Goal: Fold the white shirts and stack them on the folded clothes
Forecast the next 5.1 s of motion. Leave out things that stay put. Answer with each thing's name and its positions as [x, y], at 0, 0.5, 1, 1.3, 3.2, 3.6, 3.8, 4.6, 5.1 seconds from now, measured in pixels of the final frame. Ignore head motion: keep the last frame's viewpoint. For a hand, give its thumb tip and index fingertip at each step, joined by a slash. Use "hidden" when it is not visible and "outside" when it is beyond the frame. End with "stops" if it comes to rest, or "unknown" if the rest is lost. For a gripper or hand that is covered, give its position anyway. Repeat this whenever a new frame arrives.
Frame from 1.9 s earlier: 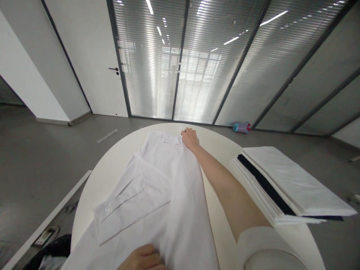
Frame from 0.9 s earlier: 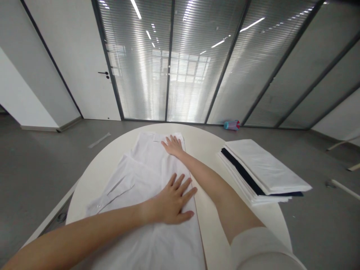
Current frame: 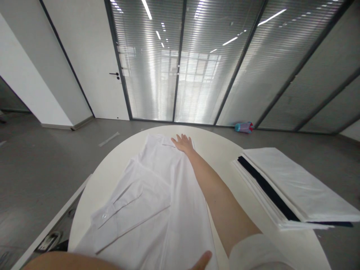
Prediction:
white button-up shirt: [163, 199] [165, 205] [160, 205] [173, 209] [183, 209] [181, 208] [180, 204] [177, 199] [177, 197]
right hand: [172, 139]/[177, 135] [154, 139]/[156, 138] unknown

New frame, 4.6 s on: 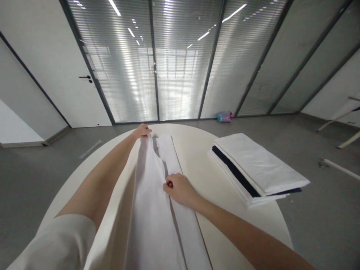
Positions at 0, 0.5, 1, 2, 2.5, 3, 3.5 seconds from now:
white button-up shirt: [159, 199] [159, 197] [159, 197] [158, 198] [159, 199] [159, 211] [160, 212]
left hand: [151, 131]/[148, 134] [154, 132]/[153, 131] [151, 141]/[157, 143] [161, 139]/[163, 141] [159, 140]/[159, 135] [158, 161]/[165, 163] [162, 161]/[166, 163]
right hand: [166, 185]/[168, 190] [168, 184]/[170, 189] [168, 184]/[170, 189] [167, 185]/[170, 189] [167, 185]/[169, 189] [162, 199]/[167, 200] [155, 235]/[158, 223]

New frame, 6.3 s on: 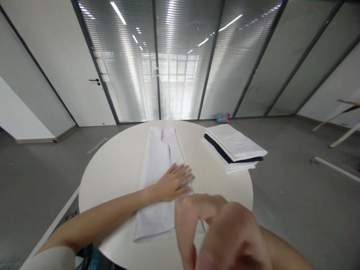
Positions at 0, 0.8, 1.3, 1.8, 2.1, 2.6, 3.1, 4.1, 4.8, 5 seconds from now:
white button-up shirt: [163, 174] [165, 177] [165, 174] [165, 162] [165, 165] [165, 164] stops
left hand: [189, 191]/[194, 177] [136, 230]/[156, 221] [139, 204]/[150, 203] [154, 160]/[152, 164] [139, 163]/[141, 174] [144, 177]/[143, 180] [151, 173]/[143, 161] [160, 175]/[163, 163] [163, 173]/[164, 161] [163, 175]/[164, 163]
right hand: outside/[175, 269] [198, 215]/[189, 212] [198, 199]/[190, 202] [186, 163]/[185, 166] [186, 171]/[189, 180] [187, 171]/[189, 176] [188, 172]/[187, 160] [166, 185]/[171, 165] [166, 174]/[169, 161] [166, 175]/[169, 162]

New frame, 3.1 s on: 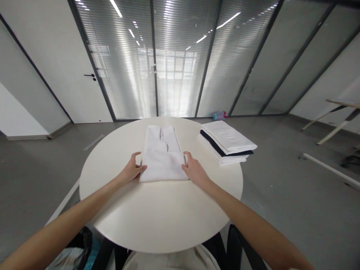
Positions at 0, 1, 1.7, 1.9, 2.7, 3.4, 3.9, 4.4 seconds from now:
white button-up shirt: [163, 156] [162, 156] [162, 154] [162, 156] [162, 163] [164, 172] [164, 167] [163, 171]
left hand: [149, 166]/[142, 155] [158, 168]/[160, 158] [161, 166]/[161, 156] [161, 168]/[162, 157] [160, 175]/[165, 163] [150, 133]/[147, 132] [152, 126]/[147, 124] unknown
right hand: [184, 165]/[184, 155] [164, 177]/[168, 159] [163, 167]/[167, 155] [163, 168]/[166, 156] [165, 175]/[165, 162] [171, 138]/[173, 134] [169, 133]/[172, 128] [178, 142]/[176, 141]

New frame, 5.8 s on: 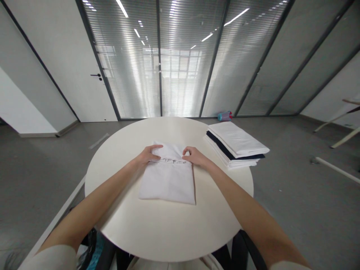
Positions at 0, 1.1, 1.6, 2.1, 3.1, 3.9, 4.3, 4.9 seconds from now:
white button-up shirt: [168, 174] [166, 175] [167, 174] [166, 173] [168, 184] [170, 187] [170, 185] [167, 186]
left hand: [162, 159]/[163, 147] [169, 151]/[172, 146] [167, 155]/[165, 144] [167, 153]/[167, 145] [144, 186]/[150, 187] [172, 190]/[176, 168] [166, 182]/[170, 165] [149, 179]/[150, 164]
right hand: [184, 159]/[183, 156] [169, 154]/[171, 147] [172, 154]/[176, 146] [173, 151]/[176, 145] [196, 187]/[184, 185] [166, 182]/[171, 164] [173, 181]/[176, 164] [180, 178]/[185, 170]

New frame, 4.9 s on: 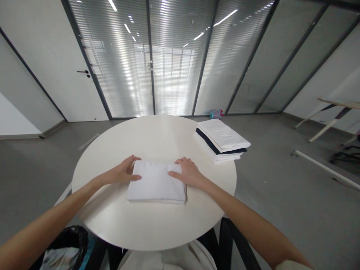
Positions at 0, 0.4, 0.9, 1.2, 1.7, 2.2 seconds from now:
white button-up shirt: [157, 181] [161, 198] [222, 122] [222, 132] [221, 140] [224, 135]
left hand: [139, 176]/[141, 161] [136, 196]/[142, 157] [211, 107]/[205, 106] [212, 121]/[212, 120] [224, 128]/[227, 127] [215, 120]/[212, 114]
right hand: [169, 173]/[175, 166] [182, 189]/[178, 176] [240, 124]/[238, 118] [234, 132]/[235, 129] [225, 127]/[222, 125] [229, 126]/[227, 127]

